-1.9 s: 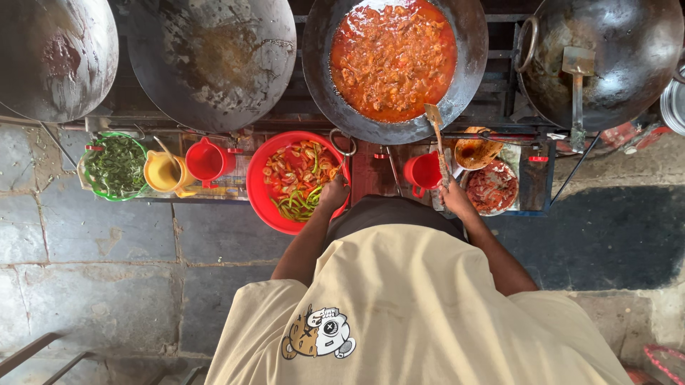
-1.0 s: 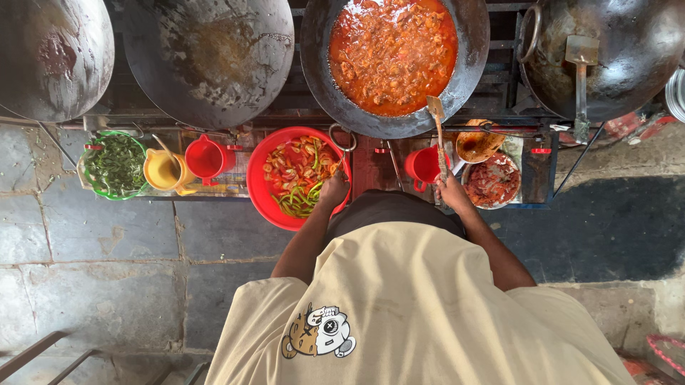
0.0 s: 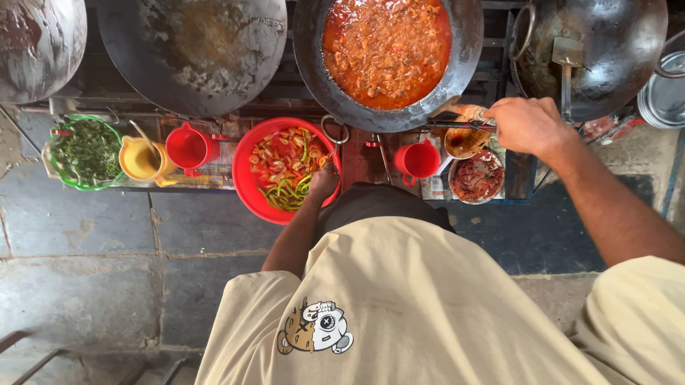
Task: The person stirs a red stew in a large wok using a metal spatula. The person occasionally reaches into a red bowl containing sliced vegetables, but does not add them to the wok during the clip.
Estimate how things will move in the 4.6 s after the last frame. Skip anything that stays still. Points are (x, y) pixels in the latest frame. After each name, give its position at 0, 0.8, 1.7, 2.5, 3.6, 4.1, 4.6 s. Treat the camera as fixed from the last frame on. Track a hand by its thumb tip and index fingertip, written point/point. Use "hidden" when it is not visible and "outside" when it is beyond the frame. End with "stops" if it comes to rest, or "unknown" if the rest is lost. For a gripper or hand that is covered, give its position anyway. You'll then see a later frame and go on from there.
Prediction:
metal spatula with wrapped handle: (471, 111) (472, 107) (480, 90) (468, 102) (492, 63) outside outside
left hand: (340, 171)/(337, 165) (336, 171)/(334, 167) (335, 172)/(332, 167) (335, 171)/(332, 166) (330, 168)/(328, 165) (325, 175)/(322, 169) (328, 178)/(323, 174)
right hand: (507, 128)/(485, 115) (506, 121)/(485, 109) (513, 98)/(492, 87) (504, 109)/(480, 100) (520, 80)/(503, 68) outside outside

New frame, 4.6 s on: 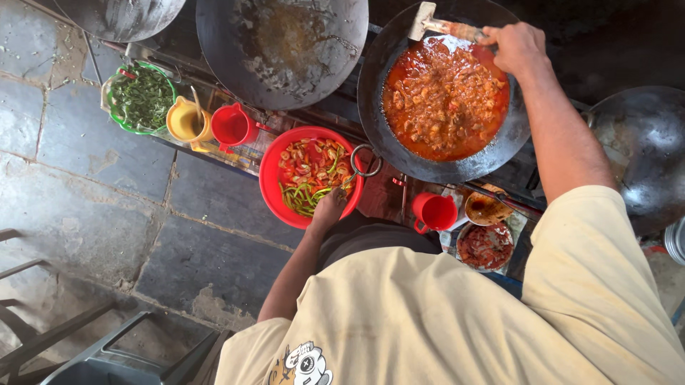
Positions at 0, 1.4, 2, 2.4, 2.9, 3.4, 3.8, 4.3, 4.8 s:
metal spatula with wrapped handle: (457, 30) (406, 122) (400, 110) (407, 80) (437, 45) (449, 38) (487, 87) (518, 95) (497, 110)
left hand: (346, 198)/(343, 192) (359, 197)/(357, 190) (360, 196)/(358, 194) (358, 194)/(357, 192) (356, 193)/(353, 193) (352, 195)/(351, 192) (355, 191)/(353, 188) stops
right hand: (489, 51)/(473, 33) (437, 145)/(423, 136) (426, 133)/(419, 123) (424, 116)/(407, 70) (437, 87)/(436, 42) (453, 74)/(445, 36) (482, 95)/(474, 68) (503, 154)/(500, 144) (478, 161)/(477, 161)

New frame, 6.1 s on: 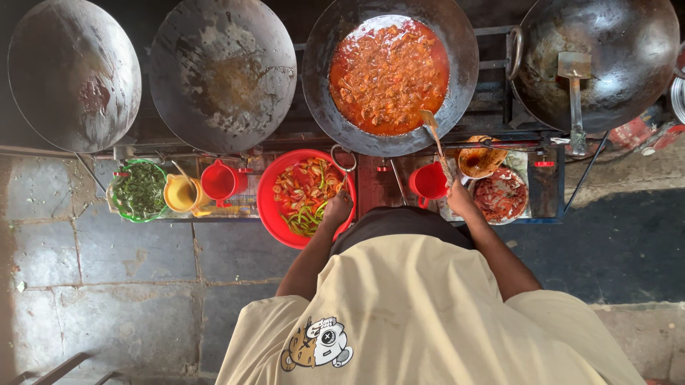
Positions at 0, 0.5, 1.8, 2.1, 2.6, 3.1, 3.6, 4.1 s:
right hand: (447, 186)/(448, 165) (448, 190)/(446, 181) (444, 192)/(439, 184) (443, 191)/(438, 184) (444, 191)/(440, 185) stops

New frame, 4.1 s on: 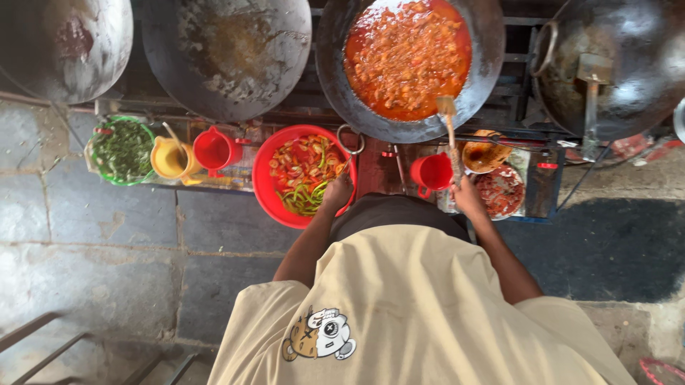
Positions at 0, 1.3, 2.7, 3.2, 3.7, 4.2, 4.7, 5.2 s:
metal spatula with wrapped handle: (452, 139) (447, 141) (447, 144) (448, 144) (447, 145) (449, 144) (437, 130) (419, 132)
right hand: (448, 180)/(447, 176) (445, 182)/(441, 175) (443, 183)/(441, 175) (445, 183)/(440, 177) (444, 184)/(439, 177) (443, 183)/(441, 179) (447, 175)/(443, 168) (436, 174)/(436, 166)

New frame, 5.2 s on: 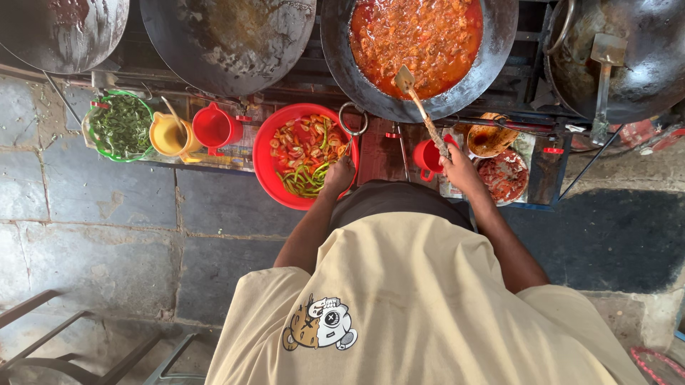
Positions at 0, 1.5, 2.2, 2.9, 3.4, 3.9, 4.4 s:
metal spatula with wrapped handle: (424, 113) (429, 113) (441, 101) (435, 96) (428, 97) (419, 93) (421, 87)
right hand: (440, 157)/(440, 148) (445, 156)/(445, 143) (453, 140)/(447, 130) (454, 137)/(447, 127) (451, 135)/(445, 127) (446, 125)/(445, 107) (448, 116)/(443, 96)

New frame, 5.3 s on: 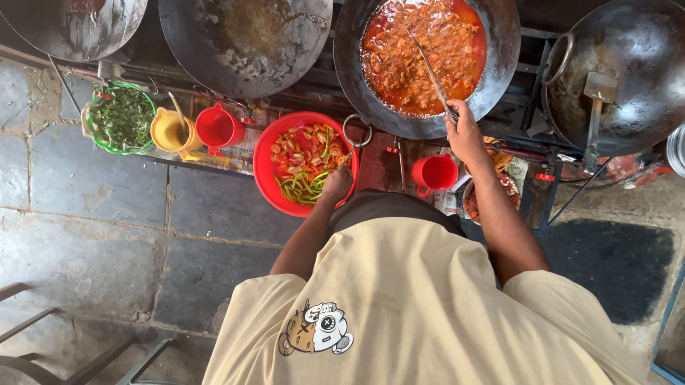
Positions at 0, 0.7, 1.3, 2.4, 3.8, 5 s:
metal spatula with wrapped handle: (433, 78) (439, 89) (442, 81) (464, 45) (498, 21) outside
right hand: (447, 119)/(452, 101) (454, 131)/(452, 111) (454, 114)/(448, 95) (482, 83)/(480, 59) (523, 37)/(518, 20) outside

